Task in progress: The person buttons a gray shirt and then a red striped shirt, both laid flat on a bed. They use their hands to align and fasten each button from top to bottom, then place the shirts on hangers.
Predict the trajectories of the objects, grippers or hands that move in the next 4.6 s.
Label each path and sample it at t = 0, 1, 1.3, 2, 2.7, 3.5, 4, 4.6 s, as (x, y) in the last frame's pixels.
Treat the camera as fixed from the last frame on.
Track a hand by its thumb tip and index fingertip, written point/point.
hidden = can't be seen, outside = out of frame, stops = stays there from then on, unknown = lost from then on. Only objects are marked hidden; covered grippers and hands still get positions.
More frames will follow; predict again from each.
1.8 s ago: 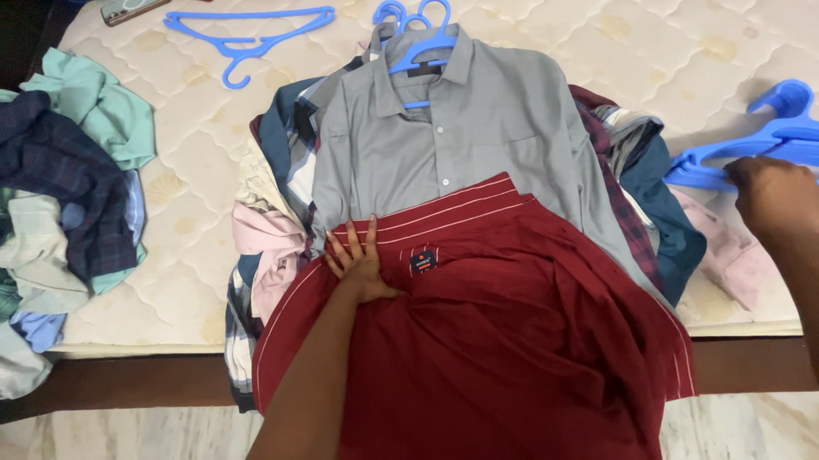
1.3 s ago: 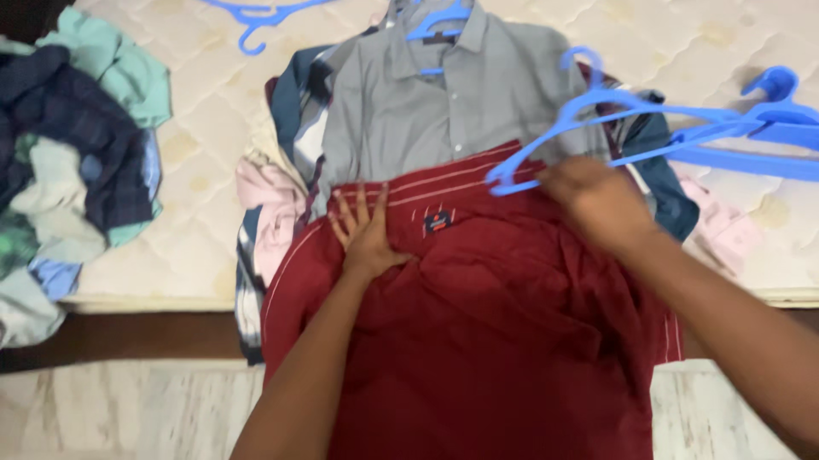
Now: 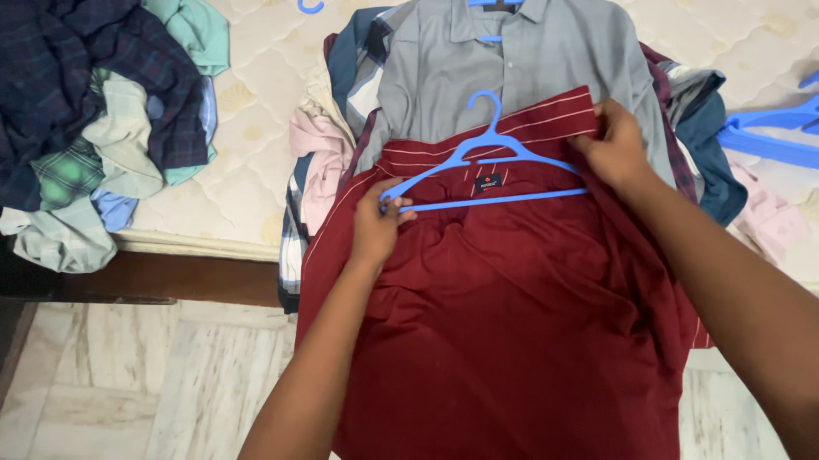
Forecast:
red shirt with white stripes: (505, 294) (519, 297) (510, 297) (548, 214) (536, 216) (542, 231) (551, 242) (541, 234)
blue plastic hanger: (490, 156) (515, 172) (509, 174) (580, 0) (476, 30) (480, 24) stops
left hand: (398, 199)/(401, 181) (391, 170)/(380, 159) (373, 138)/(363, 144) (516, 208)/(479, 142) (524, 337)/(516, 320) (420, 337)/(410, 320) (432, 376)/(420, 367) (507, 337)/(505, 340)
right hand: (573, 136)/(583, 115) (534, 207)/(545, 196) (542, 209)/(555, 198) (561, 93)/(583, 93) (499, 113)/(501, 96) (623, 242)/(657, 219) (660, 303)/(679, 278) (541, 292)/(540, 272)

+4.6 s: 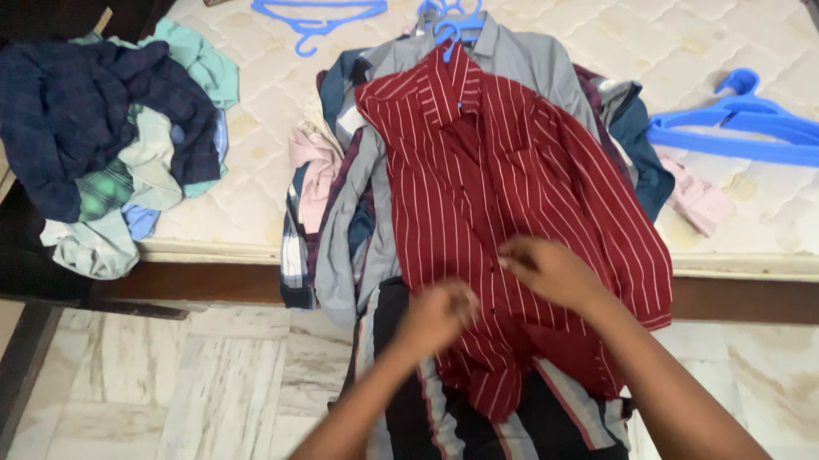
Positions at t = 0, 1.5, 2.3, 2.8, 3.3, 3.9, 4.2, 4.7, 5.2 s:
red shirt with white stripes: (499, 217) (488, 217) (452, 209) (453, 207) (477, 226) stops
left hand: (476, 305)/(475, 310) (387, 191)/(395, 199) (208, 167)/(212, 143) (269, 157)/(273, 139) (449, 251)/(428, 182) stops
right hand: (501, 264)/(502, 251) (456, 243)/(474, 220) (457, 253)/(475, 226) (454, 253)/(474, 225) (460, 254)/(471, 224) (465, 256)/(481, 231) stops

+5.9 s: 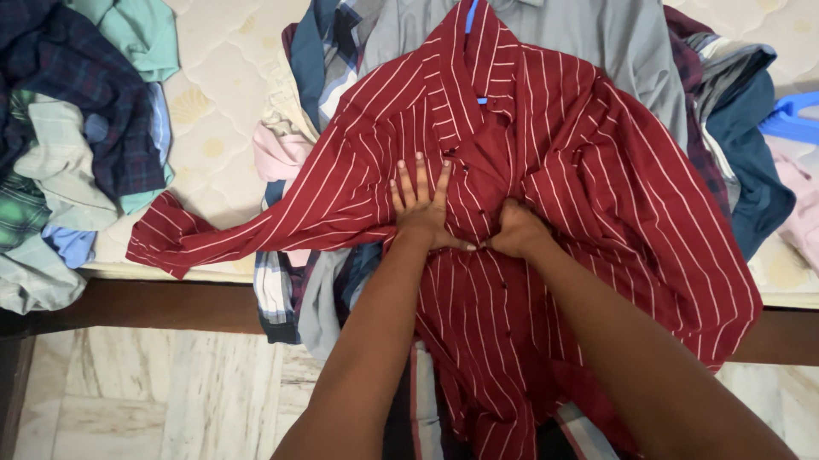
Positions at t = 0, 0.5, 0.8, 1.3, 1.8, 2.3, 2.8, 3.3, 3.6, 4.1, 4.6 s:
red shirt with white stripes: (505, 211) (507, 213) (509, 216) (501, 224) (503, 227) (484, 207) (475, 203) (475, 205) (473, 201) (468, 203) (474, 208)
left hand: (470, 255)/(444, 160) (471, 256)/(445, 162) (470, 256)/(444, 161) (467, 258)/(442, 164) (475, 191)/(451, 171) (442, 165)/(441, 152) (436, 152)/(430, 130) (450, 162)/(440, 127) (445, 156)/(439, 135) (458, 157)/(454, 148) (468, 181)/(472, 156)
right hand: (490, 247)/(507, 215) (490, 247)/(508, 213) (489, 247)/(502, 214) (486, 249)/(503, 218) (486, 224)/(507, 224) (502, 161)/(499, 142) (506, 164)/(500, 145) (510, 169)/(508, 152) (513, 149)/(516, 140) (473, 174)/(465, 164) (478, 173)/(477, 147)

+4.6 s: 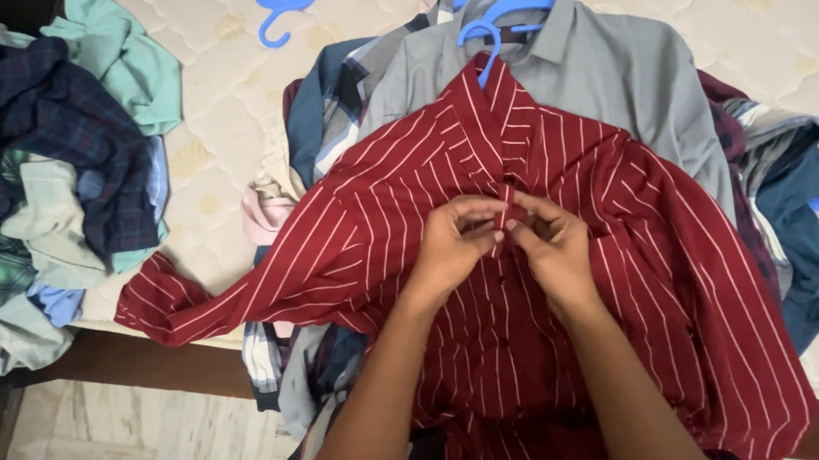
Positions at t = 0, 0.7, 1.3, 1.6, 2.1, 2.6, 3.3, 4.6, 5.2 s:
left hand: (498, 232)/(504, 204) (478, 231)/(482, 212) (490, 224)/(491, 210) (499, 222)/(498, 207) (504, 226)/(496, 215) (500, 219)/(499, 206) (502, 224)/(498, 211) (503, 223)/(499, 217) (501, 223)/(508, 211)
right hand: (510, 223)/(509, 192) (569, 209)/(562, 189) (563, 203)/(558, 196) (554, 212)/(552, 202) (526, 214)/(529, 217) (533, 206)/(530, 203) (518, 226)/(524, 220) (520, 223)/(520, 214) (512, 223)/(520, 215)

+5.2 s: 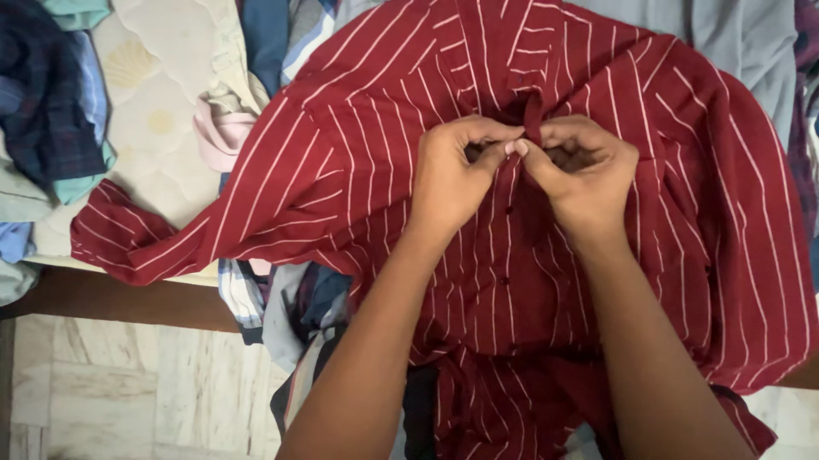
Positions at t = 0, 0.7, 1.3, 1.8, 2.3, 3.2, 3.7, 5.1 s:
left hand: (510, 145)/(519, 129) (526, 144)/(561, 107) (515, 142)/(515, 135) (512, 138)/(521, 123) (514, 141)/(527, 124) (503, 125)/(507, 111) (498, 116)/(493, 98) (503, 193)/(513, 164)
right hand: (523, 145)/(534, 134) (526, 152)/(538, 147) (533, 146)/(542, 132) (535, 148)/(544, 137) (534, 152)/(538, 143) (539, 150)/(545, 138) (560, 149)/(542, 139) (518, 199)/(539, 165)

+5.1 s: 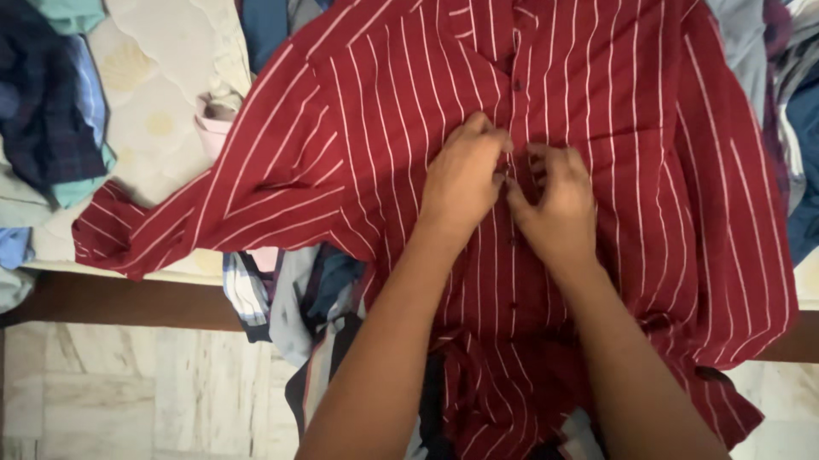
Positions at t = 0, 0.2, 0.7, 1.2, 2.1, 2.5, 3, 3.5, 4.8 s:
red shirt with white stripes: (512, 179) (511, 182) (503, 178) (503, 175) (512, 174) (520, 178) (520, 182) (517, 182) (510, 208)
left hand: (496, 177)/(505, 147) (490, 170)/(502, 156) (497, 168)/(499, 151) (501, 163)/(499, 158) (514, 172)/(515, 145) (513, 171)/(512, 151) (513, 171)/(515, 143) stops
right hand: (511, 182)/(532, 147) (515, 182)/(533, 147) (516, 172)/(521, 149) (521, 166)/(525, 158) (534, 165)/(536, 153) (528, 166)/(531, 157) (528, 168)/(525, 157) (522, 177)/(519, 163) (512, 175)/(520, 167)

